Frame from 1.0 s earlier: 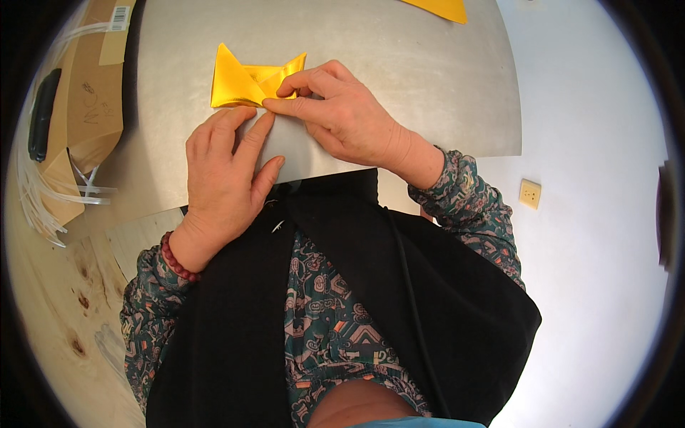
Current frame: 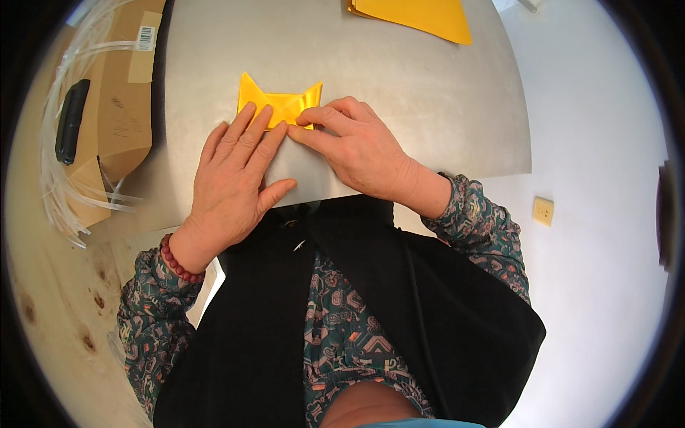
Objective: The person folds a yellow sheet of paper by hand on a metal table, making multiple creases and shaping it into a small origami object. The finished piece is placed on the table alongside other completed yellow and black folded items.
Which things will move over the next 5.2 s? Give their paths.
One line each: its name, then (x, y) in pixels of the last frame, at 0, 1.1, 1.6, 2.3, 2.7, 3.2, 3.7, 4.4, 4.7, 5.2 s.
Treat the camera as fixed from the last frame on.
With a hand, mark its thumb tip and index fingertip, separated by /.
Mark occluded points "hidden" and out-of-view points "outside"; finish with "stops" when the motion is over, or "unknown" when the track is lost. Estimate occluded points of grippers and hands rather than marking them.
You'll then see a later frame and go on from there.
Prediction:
folded shiny yellow origami paper: (279, 110) (276, 106) (273, 106) (270, 106) (270, 109) (273, 108) (272, 108) (263, 106) stops
left hand: (283, 182)/(279, 122) (248, 92)/(233, 73) (251, 77)/(249, 85) (235, 70)/(243, 85) (231, 87)/(225, 74) (284, 158)/(265, 98) unknown
right hand: (326, 145)/(293, 128) (325, 141)/(293, 124) (325, 142)/(291, 125) (324, 141)/(290, 123) (323, 140)/(290, 124) (323, 141)/(289, 124) (323, 143)/(289, 123) (312, 148)/(296, 122) (313, 146)/(294, 120) (327, 139)/(309, 119)

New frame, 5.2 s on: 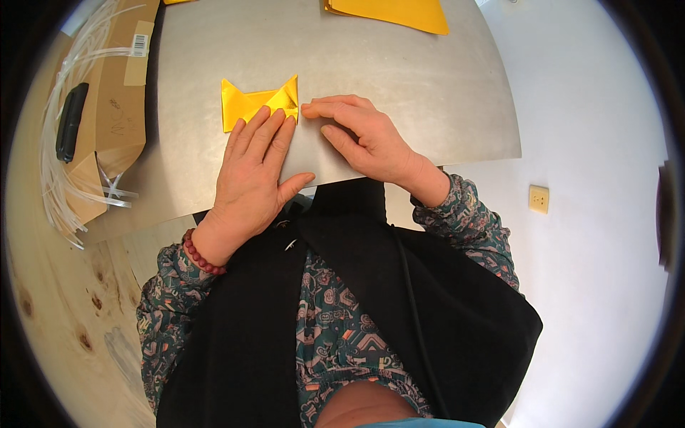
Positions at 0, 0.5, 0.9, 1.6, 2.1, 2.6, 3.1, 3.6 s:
folded shiny yellow origami paper: (259, 105) (262, 106) (265, 107) (269, 109) (273, 143) (265, 95) (260, 74) (259, 95)
left hand: (303, 173)/(294, 116) (314, 179)/(302, 121) (315, 178)/(303, 121) (316, 183)/(304, 124) (288, 200)/(289, 166) (196, 84)/(206, 68) (228, 28)/(236, 20) (238, 39)/(246, 47)
right hand: (322, 136)/(305, 116) (311, 143)/(298, 112) (317, 145)/(302, 113) (313, 124)/(303, 95) (334, 98)/(323, 74) (339, 70)/(299, 56) (304, 64)/(291, 33) (259, 41)/(247, 12)

